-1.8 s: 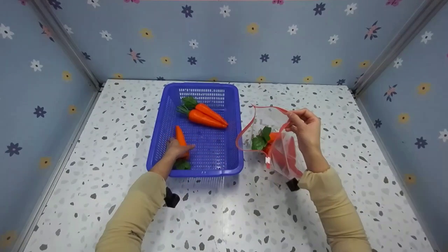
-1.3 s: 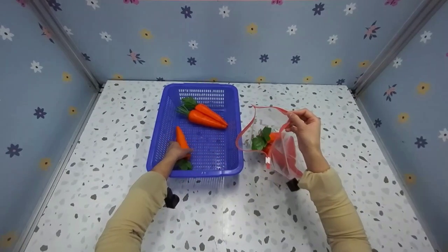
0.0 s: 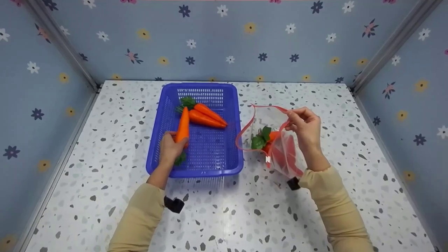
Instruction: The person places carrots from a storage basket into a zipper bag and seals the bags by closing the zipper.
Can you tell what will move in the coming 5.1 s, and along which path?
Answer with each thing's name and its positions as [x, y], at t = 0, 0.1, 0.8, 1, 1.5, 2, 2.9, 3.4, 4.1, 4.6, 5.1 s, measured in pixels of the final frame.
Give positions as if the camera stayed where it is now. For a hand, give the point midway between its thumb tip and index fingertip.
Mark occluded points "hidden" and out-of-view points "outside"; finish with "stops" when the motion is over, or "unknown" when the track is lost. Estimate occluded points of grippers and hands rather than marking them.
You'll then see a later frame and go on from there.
orange carrot with green leaves: [183, 128] [184, 127] [208, 121] [217, 124] [239, 131] [253, 133] [269, 131] [272, 145] stops
left hand: [176, 132] [177, 132] [199, 128] [208, 131] [227, 136] [241, 134] [259, 129] [263, 121] [247, 101] [226, 95] [206, 99]

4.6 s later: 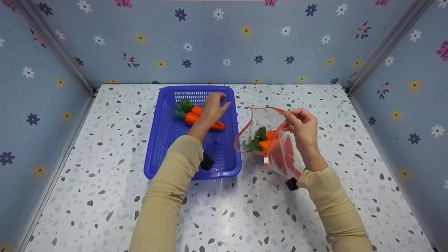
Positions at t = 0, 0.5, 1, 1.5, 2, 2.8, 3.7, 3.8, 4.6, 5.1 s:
orange carrot with green leaves: [197, 121] [197, 121] [197, 121] [204, 122] [205, 129] [205, 126] [214, 109] [218, 108] [244, 126] [257, 133]
left hand: [223, 97] [204, 102] [196, 113] [196, 119] [195, 126] [194, 125] [204, 111] [207, 111] [231, 129] [245, 134]

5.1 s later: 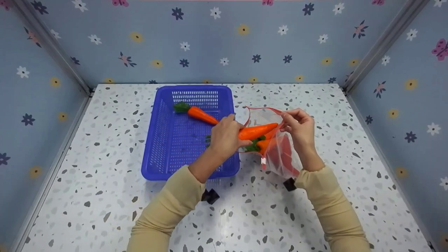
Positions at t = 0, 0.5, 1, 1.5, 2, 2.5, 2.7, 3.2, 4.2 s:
orange carrot with green leaves: [255, 132] [264, 130] [270, 137] stops
left hand: [243, 134] [254, 131] [261, 125] [254, 114] [237, 108] [224, 101] [219, 100] [202, 108] [193, 114]

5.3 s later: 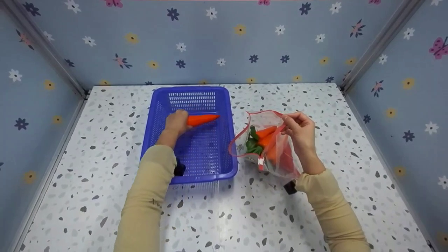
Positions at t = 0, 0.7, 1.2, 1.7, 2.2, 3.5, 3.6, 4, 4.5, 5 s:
orange carrot with green leaves: [200, 120] [206, 112] [220, 117] [234, 129] [248, 140] [269, 135] [269, 135] [270, 136] [269, 137] [270, 140]
left hand: [184, 120] [194, 115] [206, 120] [218, 133] [230, 143] [262, 126] [262, 126] [255, 122] [245, 119] [245, 127]

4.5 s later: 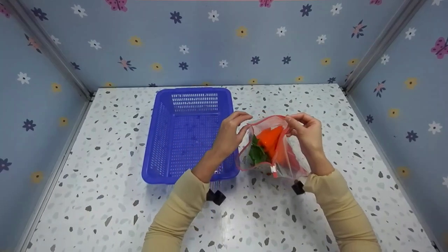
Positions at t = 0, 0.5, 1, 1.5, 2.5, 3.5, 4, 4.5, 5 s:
orange carrot with green leaves: [270, 137] [271, 140] [272, 142] [270, 147] [274, 146] hidden hidden hidden hidden
left hand: [247, 119] [247, 127] [242, 121] [234, 106] [231, 104] [217, 103] [269, 116] [292, 123] [290, 126]
right hand: [281, 114] [280, 113] [279, 114] [290, 121] [310, 147] [308, 130] [296, 126] [289, 126] [291, 128]

